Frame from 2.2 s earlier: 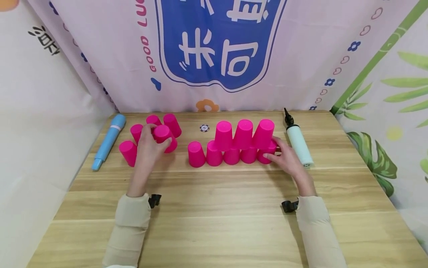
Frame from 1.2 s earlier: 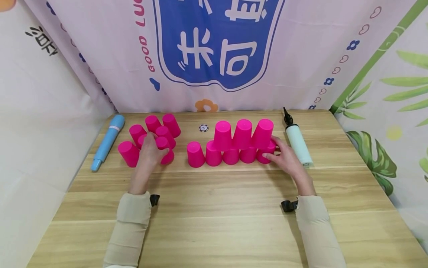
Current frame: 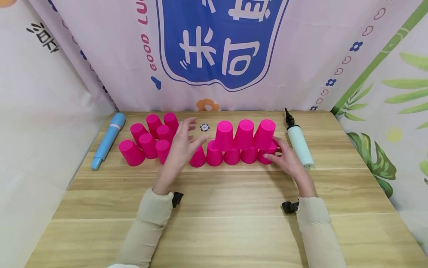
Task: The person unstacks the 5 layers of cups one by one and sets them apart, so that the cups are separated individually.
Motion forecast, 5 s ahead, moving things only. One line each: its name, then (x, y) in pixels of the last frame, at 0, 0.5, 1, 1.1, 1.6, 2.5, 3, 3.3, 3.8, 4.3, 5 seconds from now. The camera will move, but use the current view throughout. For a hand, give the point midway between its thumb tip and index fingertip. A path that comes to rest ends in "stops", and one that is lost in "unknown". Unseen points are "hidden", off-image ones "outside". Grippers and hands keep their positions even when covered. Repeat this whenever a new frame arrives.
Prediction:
pink plastic cup: (224, 136) (224, 135) (222, 134) (219, 133) (180, 132) (140, 147) (147, 154) (151, 158) (149, 158) stops
left hand: (196, 127) (218, 127) (217, 129) (214, 128) (174, 127) (133, 139) (140, 147) (144, 151) (141, 151) (137, 148) (228, 126)

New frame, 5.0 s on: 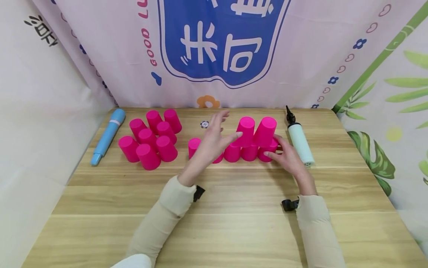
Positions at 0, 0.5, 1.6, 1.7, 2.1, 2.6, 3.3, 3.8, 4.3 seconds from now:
pink plastic cup: (245, 131) (246, 132) (180, 143) (169, 145) (123, 156) (124, 164) stops
left hand: (229, 123) (243, 124) (174, 137) (160, 139) (117, 148) (115, 156) (118, 156) (125, 145) (222, 134)

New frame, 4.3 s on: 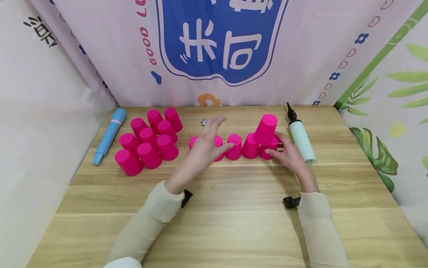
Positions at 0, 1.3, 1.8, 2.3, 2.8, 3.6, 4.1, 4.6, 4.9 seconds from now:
pink plastic cup: (265, 129) (260, 128) (220, 134) (169, 151) (146, 166) (142, 171) (136, 174) stops
left hand: (223, 131) (255, 125) (216, 131) (162, 147) (139, 162) (133, 167) (134, 161) (194, 146) (198, 142)

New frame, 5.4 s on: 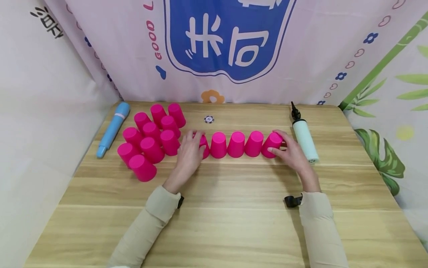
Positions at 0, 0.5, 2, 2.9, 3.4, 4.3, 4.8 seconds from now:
pink plastic cup: (203, 145) (189, 153) (166, 166) (171, 170) stops
pink plastic cup: (219, 145) (219, 145) (219, 145) (219, 145) (220, 145) (215, 150) (189, 152)
left hand: (199, 140) (185, 145) (160, 159) (211, 143) (216, 142) (211, 145) (184, 144)

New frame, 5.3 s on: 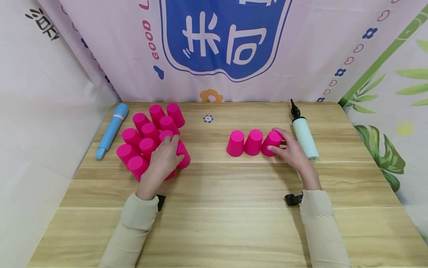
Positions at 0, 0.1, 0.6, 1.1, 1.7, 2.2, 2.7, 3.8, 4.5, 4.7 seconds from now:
pink plastic cup: (235, 144) (235, 144) (235, 144) (235, 144) (235, 144) (238, 144) (230, 151) (195, 171) stops
left hand: (176, 147) (176, 147) (177, 147) (212, 141) (242, 132) (235, 138) (228, 144) (193, 166) (189, 164) (190, 164)

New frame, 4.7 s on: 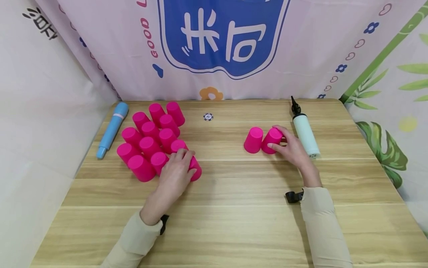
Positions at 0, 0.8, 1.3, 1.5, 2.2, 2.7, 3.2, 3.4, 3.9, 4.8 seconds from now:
pink plastic cup: (253, 140) (256, 140) (256, 140) (257, 140) (228, 140) (190, 131) (190, 133) (191, 133) (191, 133) hidden
left hand: (190, 162) (250, 137) (249, 135) (252, 134) (226, 131) (186, 122) (184, 124) stops

